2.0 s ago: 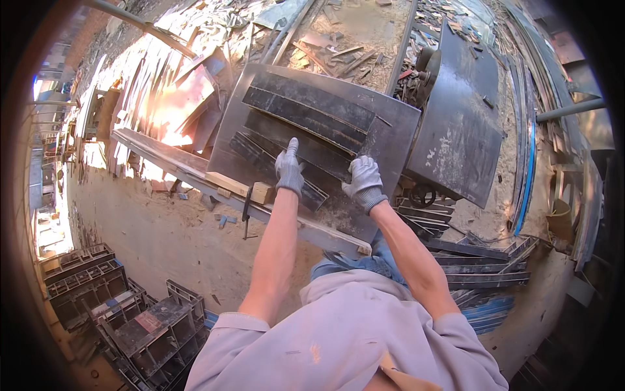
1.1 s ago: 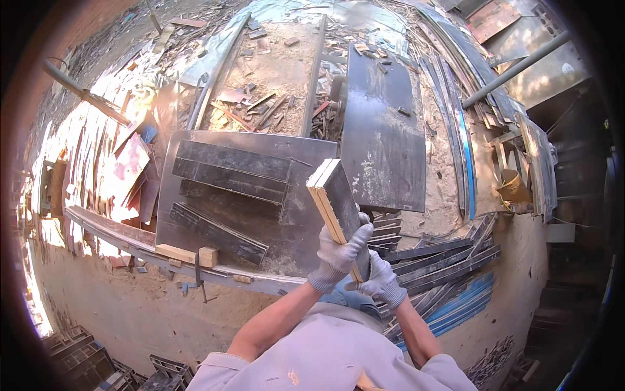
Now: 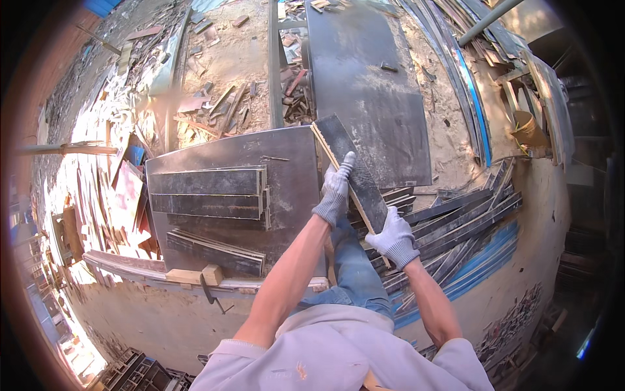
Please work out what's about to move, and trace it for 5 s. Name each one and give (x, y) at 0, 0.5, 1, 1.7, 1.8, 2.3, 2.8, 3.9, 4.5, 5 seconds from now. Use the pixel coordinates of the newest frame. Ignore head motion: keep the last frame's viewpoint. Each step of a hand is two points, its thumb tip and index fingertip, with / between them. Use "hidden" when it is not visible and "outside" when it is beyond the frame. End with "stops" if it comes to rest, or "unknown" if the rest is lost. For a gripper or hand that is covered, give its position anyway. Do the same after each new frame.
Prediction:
pair of black plywood strips: (355, 178) (355, 157) (352, 146) (359, 171) (361, 175) (364, 181) (355, 158) (353, 142) (355, 176) (349, 178)
left hand: (348, 154)/(351, 159) (340, 133)/(339, 145) (332, 133)/(333, 132) (345, 133)/(347, 147) (351, 138)/(348, 148) (349, 144)/(362, 151) (343, 131)/(347, 140) (337, 115)/(343, 125) (328, 139)/(353, 140) (359, 164)/(357, 159)
right hand: (370, 234)/(389, 216) (374, 203)/(389, 188) (369, 193)/(386, 177) (364, 220)/(377, 202) (367, 224)/(377, 204) (382, 217)/(368, 210) (375, 214)/(391, 197) (369, 196)/(387, 178) (367, 242)/(369, 225) (369, 244)/(382, 219)

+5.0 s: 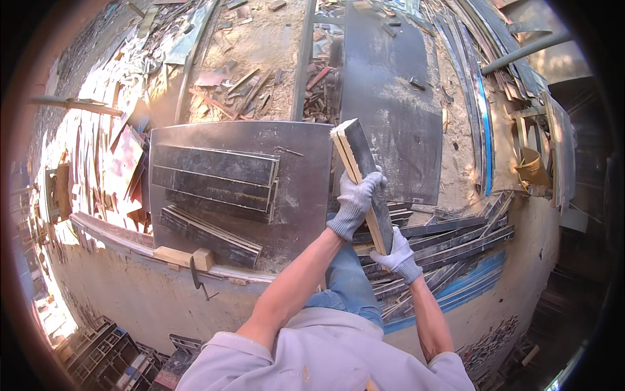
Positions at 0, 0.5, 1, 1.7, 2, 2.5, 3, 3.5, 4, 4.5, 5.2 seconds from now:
pair of black plywood strips: (366, 186) (229, 247) (204, 240) stops
pair of black plywood strips: (215, 205) (215, 205) (221, 198) (221, 196) (219, 211) (297, 236) (369, 225) (367, 184) (361, 164) (368, 162) (377, 181)
left hand: (378, 174)/(376, 169) (210, 236)/(203, 236) (211, 217)/(186, 236) (239, 204)/(225, 199) (236, 205)/(232, 210) (299, 238)/(290, 211) (389, 234)/(387, 217) (361, 147)/(357, 158) (351, 131)/(349, 137) (365, 132)/(357, 138) (351, 137)/(371, 143)
right hand: (370, 253)/(385, 231) (280, 274)/(282, 247) (268, 220)/(288, 205) (264, 218)/(278, 203) (269, 242)/(286, 213) (329, 296)/(334, 272) (358, 292)/(381, 254) (378, 245)/(397, 225) (384, 219)/(398, 202) (385, 218)/(400, 203) (395, 253)/(368, 235)

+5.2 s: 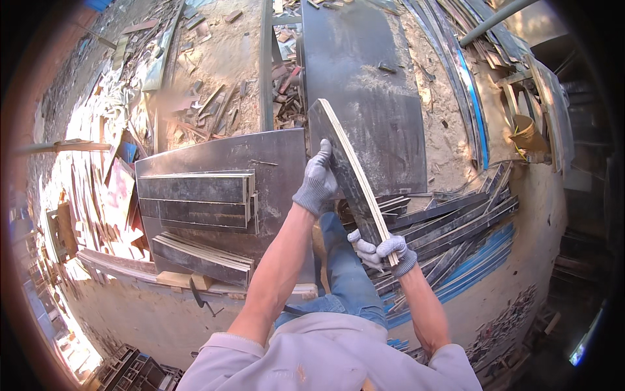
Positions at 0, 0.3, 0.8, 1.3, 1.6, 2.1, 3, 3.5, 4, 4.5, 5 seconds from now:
pair of black plywood strips: (352, 181) (351, 176) (347, 165) (349, 156) (350, 174) (216, 258) (198, 258) (196, 263) stops
pair of black plywood strips: (203, 227) (203, 227) (203, 227) (203, 227) (203, 227) (203, 227) (212, 222) (235, 248) (293, 261) (330, 233) (340, 199)
left hand: (319, 139)/(342, 140) (333, 137)/(339, 150) (331, 130)/(332, 140) (333, 123)/(333, 131) (337, 141)/(331, 152) (199, 268)/(196, 271) (206, 242)/(189, 264) (201, 245)/(195, 266) (296, 250)/(282, 235) (346, 238)/(337, 219) (345, 182)/(348, 167)
right hand: (380, 253)/(351, 237) (365, 239)/(387, 204) (371, 223)/(390, 203) (367, 217)/(388, 198) (370, 241)/(387, 218) (272, 276)/(268, 249) (260, 237)/(270, 212) (288, 273)/(294, 247) (349, 311)/(353, 278) (366, 294)/(373, 262) (358, 266)/(375, 236)

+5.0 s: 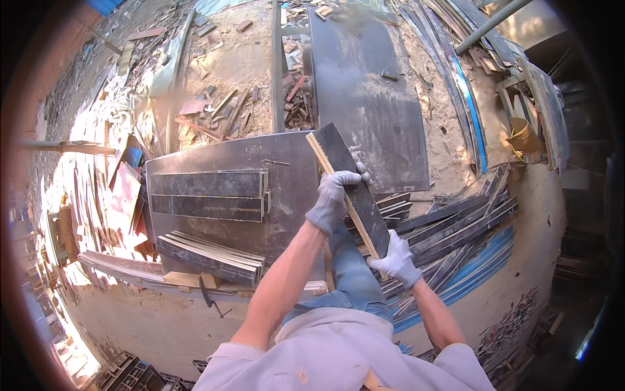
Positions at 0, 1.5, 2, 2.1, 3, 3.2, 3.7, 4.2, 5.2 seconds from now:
pair of black plywood strips: (352, 193) (359, 169) (355, 170) (354, 168) (350, 150) (355, 170) (238, 240) (213, 230) (211, 234)
left hand: (356, 176)/(358, 163) (321, 129)/(349, 135) (340, 137)/(347, 150) (342, 137)/(347, 151) (335, 120)/(340, 131) (347, 139)/(347, 155) (231, 270)/(224, 276) (233, 255)/(229, 261) (214, 204)/(215, 206)
right hand: (368, 259)/(383, 231) (372, 227)/(367, 215) (369, 226)/(392, 198) (373, 222)/(392, 204) (366, 204)/(386, 189) (373, 231)/(391, 211) (289, 264)/(286, 231) (243, 234)/(241, 218) (255, 227)/(271, 206)

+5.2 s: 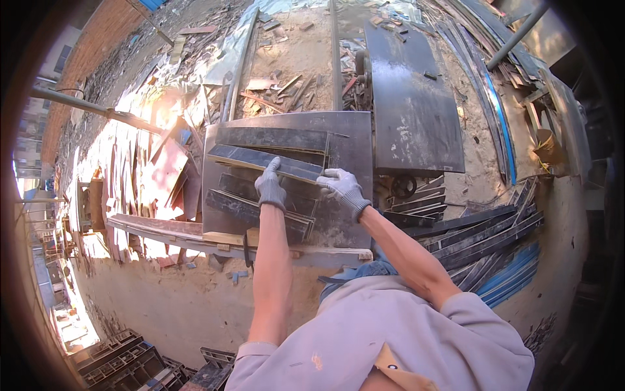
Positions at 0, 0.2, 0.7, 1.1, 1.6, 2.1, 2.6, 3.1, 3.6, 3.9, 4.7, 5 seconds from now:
pair of black plywood strips: (266, 163) (277, 178) (377, 179) (401, 179) (405, 170) (409, 161) (414, 151) (404, 138) (405, 124) (409, 123) (413, 136) (407, 127)
left hand: (275, 160)/(274, 164) (294, 177)/(286, 180) (406, 176)/(394, 162) (429, 182)/(420, 167) (432, 178)/(424, 167) (427, 171)/(420, 158) (420, 157)/(416, 147) (388, 130)/(386, 146) (393, 121)/(390, 131) (391, 121)/(394, 132) (390, 126)/(395, 137) (391, 119)/(390, 131)
right hand: (314, 180)/(328, 169) (321, 213)/(340, 163) (392, 256)/(394, 218) (404, 261)/(408, 222) (405, 255)/(413, 221) (409, 252)/(419, 212) (411, 240)/(426, 217) (417, 192)/(430, 178) (417, 180)/(430, 168) (417, 180)/(430, 169) (423, 190)/(427, 179) (419, 188)/(433, 177)

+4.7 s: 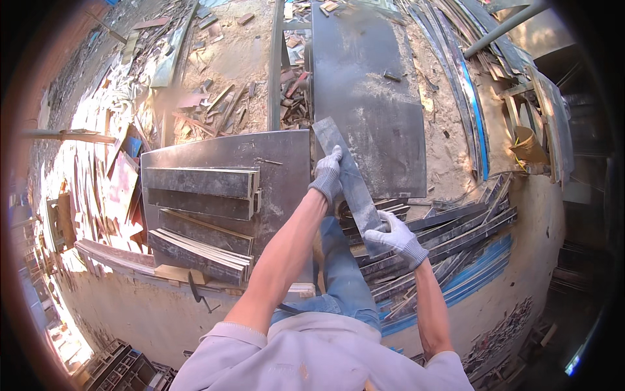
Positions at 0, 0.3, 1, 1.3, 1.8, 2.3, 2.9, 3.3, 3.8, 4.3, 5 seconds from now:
pair of black plywood strips: (351, 184) (343, 167) (341, 156) (342, 153) (232, 264) (171, 262) (180, 260) stops
pair of black plywood strips: (198, 204) (198, 204) (198, 204) (198, 204) (198, 204) (198, 204) (198, 204) (192, 210) (190, 241) (247, 283) (302, 267)
left hand: (336, 145)/(343, 156) (338, 135)/(339, 146) (339, 129)/(343, 137) (339, 124)/(338, 132) (268, 198)/(271, 200) (218, 256)/(215, 264) (210, 255)/(194, 256) (215, 197)/(220, 202) (226, 238)/(220, 234) (242, 238)/(254, 221) (330, 270)/(316, 239)
right hand: (366, 235)/(376, 211) (366, 225)/(384, 209) (365, 219)/(386, 201) (354, 215)/(375, 200) (338, 268)/(345, 238) (235, 248)/(236, 219) (264, 221)/(269, 206) (254, 223)/(261, 202) (244, 269)/(257, 218) (315, 316)/(315, 278) (337, 303)/(349, 269)

